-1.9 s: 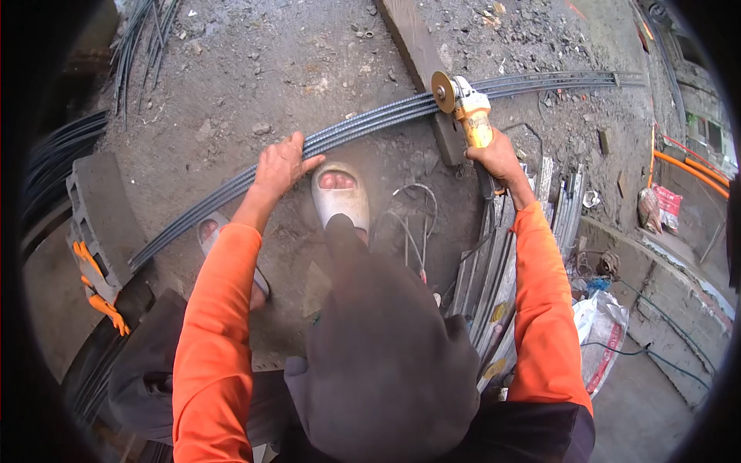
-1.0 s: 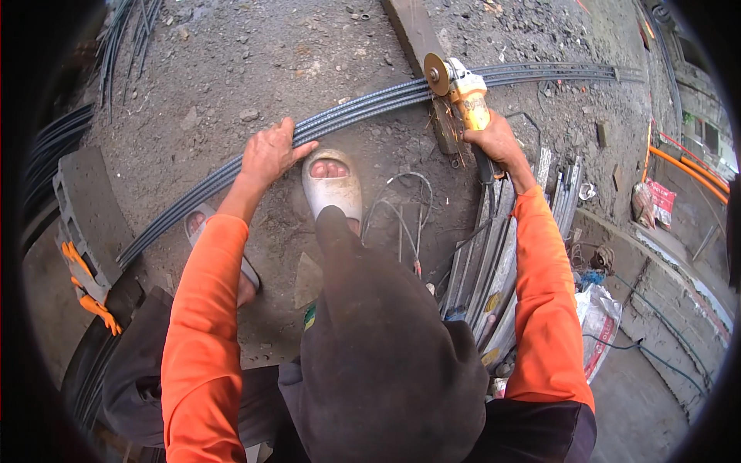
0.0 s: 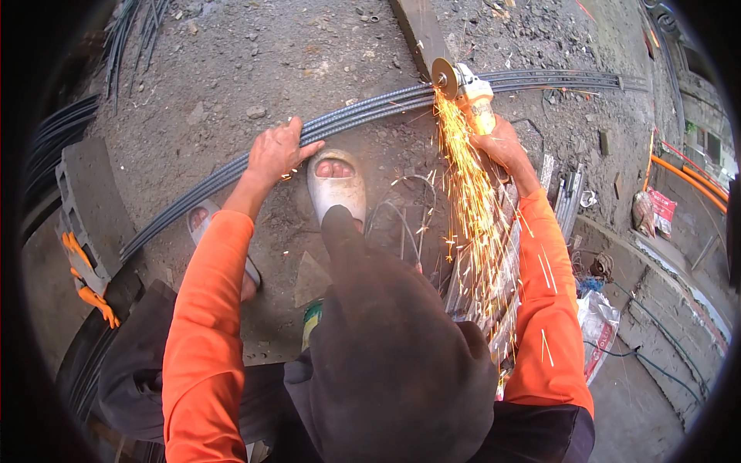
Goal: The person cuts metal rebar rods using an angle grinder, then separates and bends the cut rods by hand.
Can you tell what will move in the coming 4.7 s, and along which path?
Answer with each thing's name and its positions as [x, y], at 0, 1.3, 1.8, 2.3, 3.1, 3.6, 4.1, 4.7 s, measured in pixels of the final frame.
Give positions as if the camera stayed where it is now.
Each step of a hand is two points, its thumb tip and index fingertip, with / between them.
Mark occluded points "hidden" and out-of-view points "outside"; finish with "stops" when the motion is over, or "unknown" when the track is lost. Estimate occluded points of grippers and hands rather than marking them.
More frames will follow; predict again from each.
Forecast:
yellow angle grinder: [478, 104] [478, 108] [481, 112] [480, 113] [479, 118] [481, 120] [484, 125] [482, 119]
right hand: [470, 139]/[476, 125] [473, 143]/[480, 129] [474, 146]/[480, 132] [473, 150]/[481, 135] [473, 154]/[479, 138] [473, 157]/[479, 142] [477, 161]/[487, 146] [473, 155]/[480, 141]

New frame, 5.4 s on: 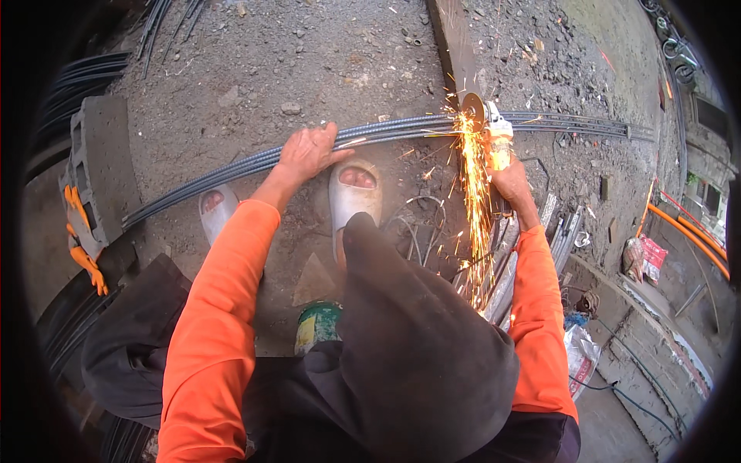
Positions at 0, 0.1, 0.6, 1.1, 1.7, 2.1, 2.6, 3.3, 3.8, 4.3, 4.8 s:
yellow angle grinder: [499, 139] [497, 139] [496, 148] [496, 150] [494, 165] [495, 157] [498, 140] [497, 140] [499, 148] [498, 154] [495, 162]
right hand: [485, 170]/[492, 160] [485, 172]/[492, 161] [483, 181]/[491, 171] [482, 183]/[489, 170] [482, 197]/[490, 184] [482, 190]/[489, 178] [483, 173]/[491, 163] [483, 173]/[489, 163] [484, 182]/[489, 171] [485, 186]/[492, 174] [482, 193]/[492, 181]

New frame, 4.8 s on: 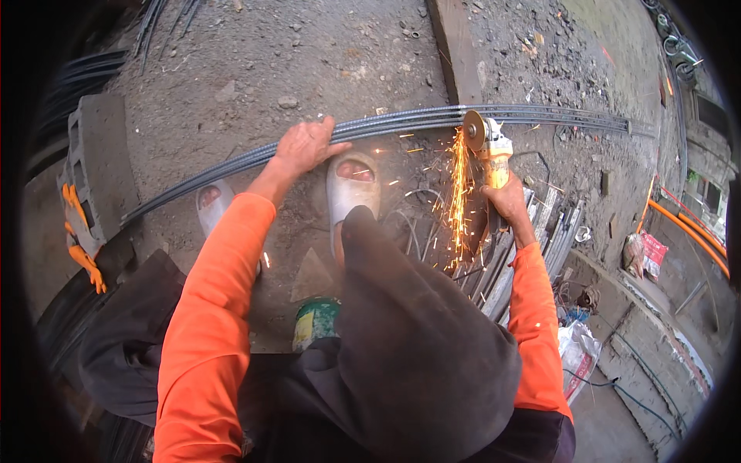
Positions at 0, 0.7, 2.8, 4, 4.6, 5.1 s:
yellow angle grinder: [496, 156] [499, 138] [498, 137] [495, 149] [498, 135] [497, 132]
right hand: [483, 188]/[493, 175] [483, 170]/[490, 160] [483, 170]/[490, 162] [482, 180]/[491, 173] [483, 166]/[493, 159] [482, 163]/[489, 155]

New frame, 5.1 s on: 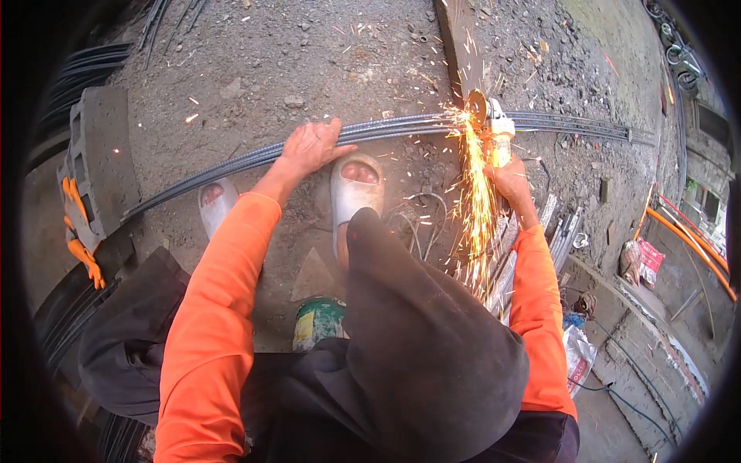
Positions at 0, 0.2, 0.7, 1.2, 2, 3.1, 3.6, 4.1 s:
yellow angle grinder: [501, 137] [500, 138] [503, 148] [502, 154] [500, 137] [501, 151] [500, 138] [501, 147]
right hand: [486, 167]/[492, 160] [487, 170]/[495, 162] [488, 181]/[495, 171] [487, 187]/[496, 177] [485, 168]/[493, 162] [487, 184]/[495, 175] [485, 171]/[493, 163] [486, 178]/[494, 171]

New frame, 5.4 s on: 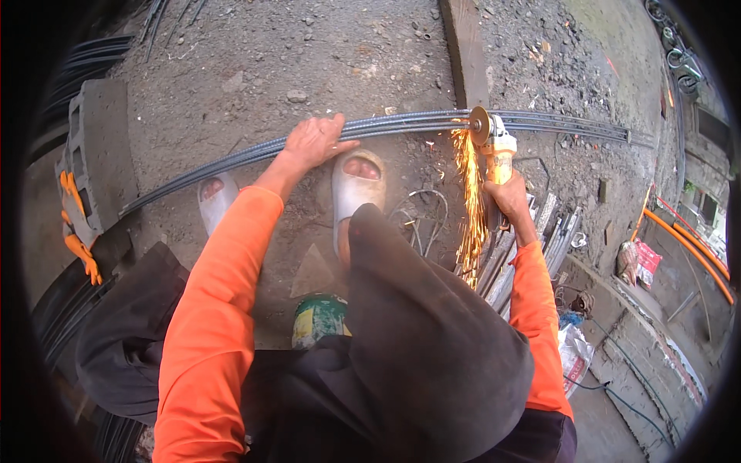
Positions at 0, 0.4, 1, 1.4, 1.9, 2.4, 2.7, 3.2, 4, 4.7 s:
yellow angle grinder: [500, 153] [499, 176] [581, 274] [626, 390] [601, 378] [528, 317] [503, 304] [504, 298] stops
bundle of long rebar rods: hidden [408, 121] [444, 121] stops
right hand: [487, 184]/[495, 177] [485, 204]/[496, 195] [534, 241]/[540, 238] [618, 299]/[613, 289] [599, 294]/[593, 286] [507, 281]/[504, 274] [488, 281]/[481, 274] [490, 279]/[479, 272] [490, 282]/[481, 276] [491, 283]/[482, 278]

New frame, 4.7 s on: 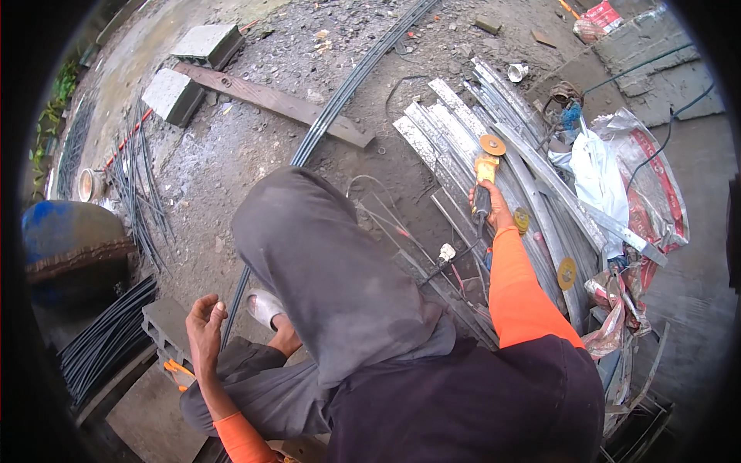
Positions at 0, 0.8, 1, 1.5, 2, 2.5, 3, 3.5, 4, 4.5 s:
bundle of long rebar rods: [308, 145] [308, 145] [308, 145] [308, 145] [304, 165] [310, 168] [310, 160] [303, 159] [300, 166] [300, 166]
single rebar rod: hidden hidden hidden hidden hidden hidden hidden hidden [272, 202] [277, 182]
right hand: [480, 179]/[475, 184] [478, 189]/[481, 192] [477, 173]/[494, 172] [117, 301]/[104, 274] [181, 402]/[171, 396] [167, 383]/[154, 374] [159, 379]/[147, 366] [170, 381]/[154, 372] [167, 393]/[149, 384] [165, 386]/[146, 376]

